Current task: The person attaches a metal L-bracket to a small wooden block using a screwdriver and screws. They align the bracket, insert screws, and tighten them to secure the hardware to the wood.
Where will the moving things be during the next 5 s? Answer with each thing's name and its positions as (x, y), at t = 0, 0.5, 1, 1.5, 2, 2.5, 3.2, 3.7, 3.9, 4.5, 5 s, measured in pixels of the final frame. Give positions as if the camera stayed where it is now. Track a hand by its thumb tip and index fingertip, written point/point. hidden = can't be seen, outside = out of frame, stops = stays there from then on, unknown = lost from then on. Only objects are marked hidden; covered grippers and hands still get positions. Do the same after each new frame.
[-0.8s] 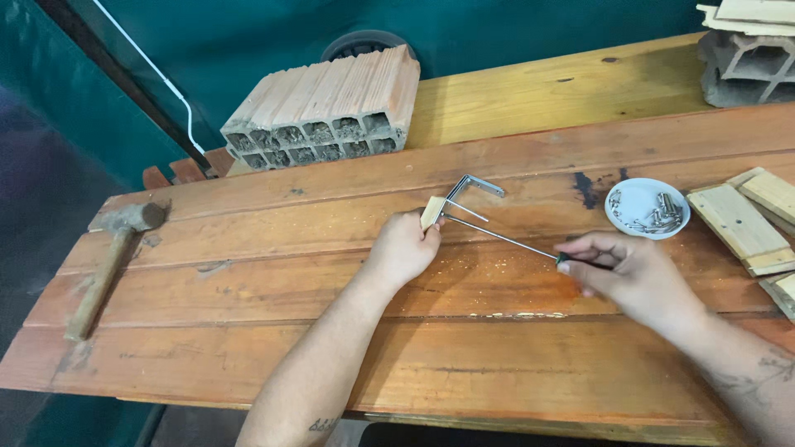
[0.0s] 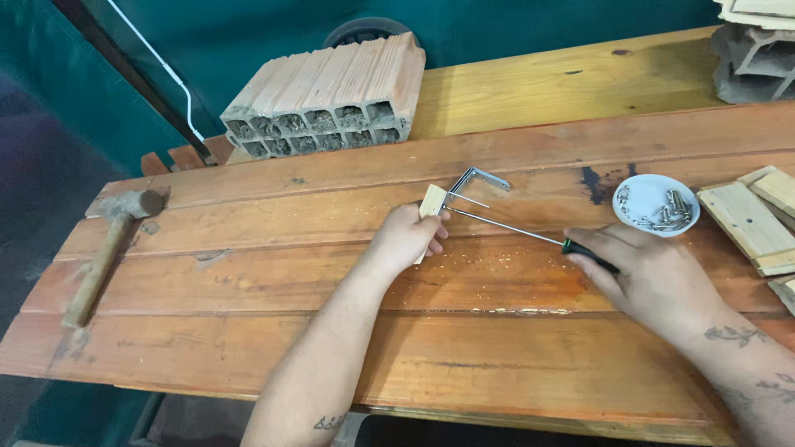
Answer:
left hand: (434, 221)/(451, 221) (432, 215)/(449, 219) (440, 209)/(426, 228) (435, 203)/(446, 222) (434, 201)/(449, 217) (433, 221)/(443, 225) (431, 210)/(447, 218) (434, 211)/(442, 207) (431, 209)/(437, 205) (437, 214)/(442, 221) (437, 214)/(449, 221)
right hand: (574, 263)/(571, 236) (569, 267)/(556, 252) (570, 259)/(553, 251) (573, 266)/(564, 233) (569, 262)/(561, 241) (568, 268)/(564, 249) (569, 257)/(570, 228) (561, 268)/(564, 247) (563, 265)/(565, 245) (580, 259)/(580, 242) (569, 270)/(564, 243)

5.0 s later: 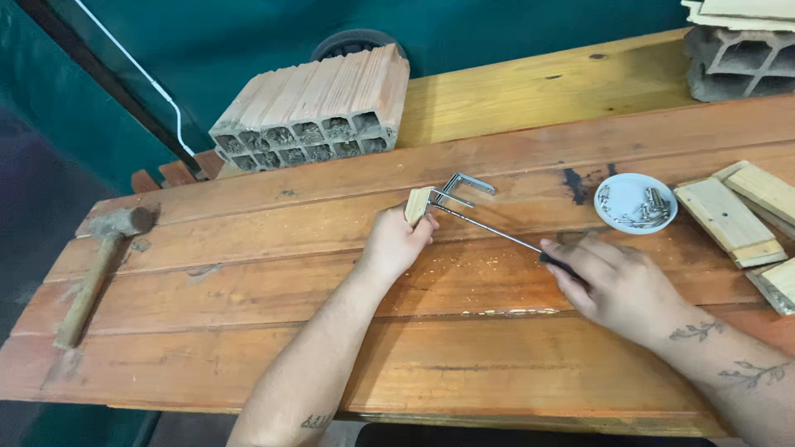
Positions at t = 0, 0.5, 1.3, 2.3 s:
screwdriver with black and green handle: (519, 243) (526, 246) (516, 236) (536, 231)
left hand: (424, 222)/(436, 228) (425, 217)/(431, 213) (432, 210)/(434, 213) (430, 205)/(440, 200)
right hand: (551, 271)/(545, 246) (561, 254)/(560, 260) (550, 265)/(538, 240) (562, 257)/(545, 233)

